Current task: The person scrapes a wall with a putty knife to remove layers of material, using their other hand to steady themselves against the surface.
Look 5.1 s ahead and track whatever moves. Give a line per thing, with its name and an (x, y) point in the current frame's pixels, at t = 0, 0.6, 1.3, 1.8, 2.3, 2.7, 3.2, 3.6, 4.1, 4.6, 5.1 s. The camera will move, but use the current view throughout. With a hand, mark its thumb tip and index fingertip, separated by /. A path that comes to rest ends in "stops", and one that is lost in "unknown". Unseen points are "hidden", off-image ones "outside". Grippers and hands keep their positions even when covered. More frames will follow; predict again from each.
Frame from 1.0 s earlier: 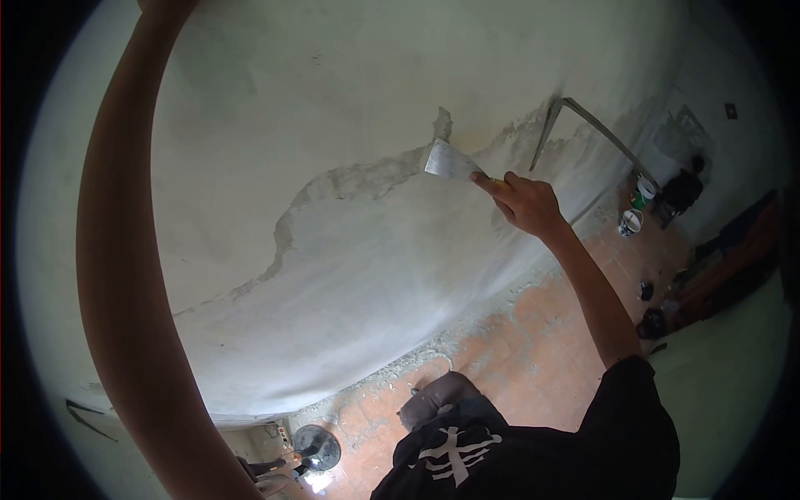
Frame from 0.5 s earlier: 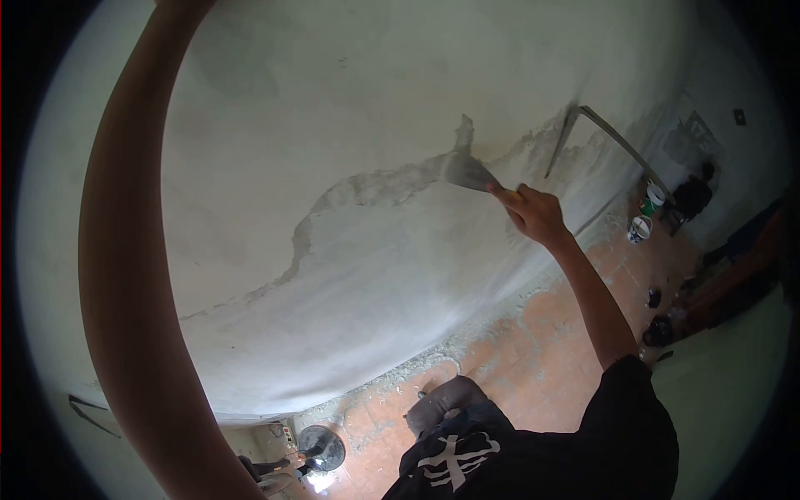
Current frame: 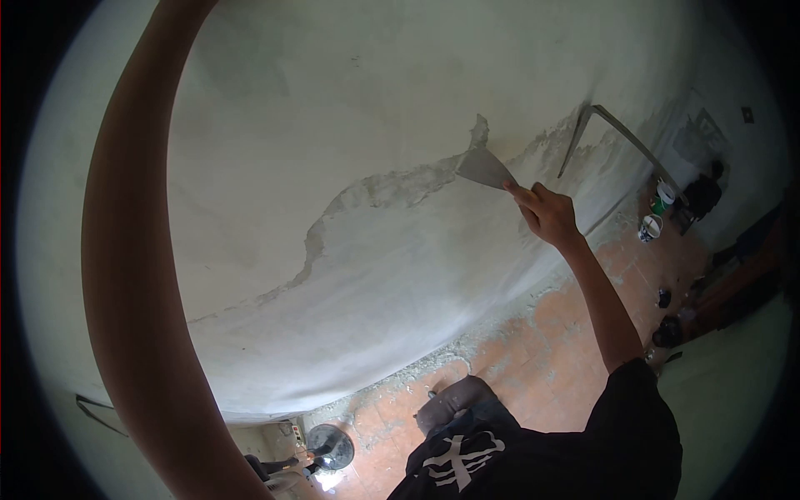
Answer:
metal putty knife with yellow handle: (494, 176) (495, 170) (497, 163) (509, 157) (483, 162) (501, 163) (508, 168) (512, 168) (506, 180) (504, 178) (500, 177)
right hand: (519, 196)/(506, 176) (520, 192)/(508, 173) (530, 178)/(512, 162) (537, 174)/(519, 158) (516, 177)/(497, 162) (523, 180)/(507, 163) (529, 189)/(518, 169) (528, 185)/(521, 170) (519, 198)/(518, 185) stops

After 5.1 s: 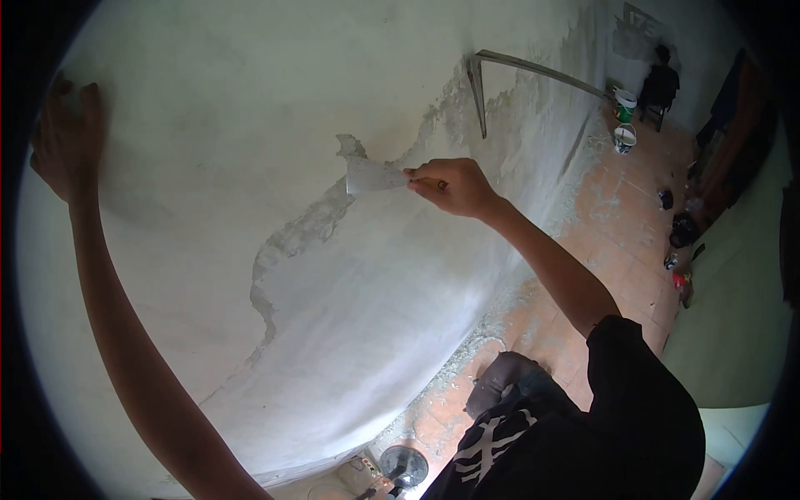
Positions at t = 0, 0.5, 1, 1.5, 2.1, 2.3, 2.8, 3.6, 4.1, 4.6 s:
metal putty knife with yellow handle: (390, 177) (393, 179) (398, 173) (392, 168) (389, 153) (388, 150) (375, 159) (408, 160) (418, 167) (413, 155)
right hand: (417, 189)/(413, 179) (412, 195)/(412, 189) (417, 182)/(416, 173) (421, 172)/(419, 164) (417, 151)/(417, 142) (414, 144)/(417, 135) (396, 158)/(404, 142) (426, 163)/(443, 145) (433, 165)/(445, 149) (434, 153)/(441, 139)

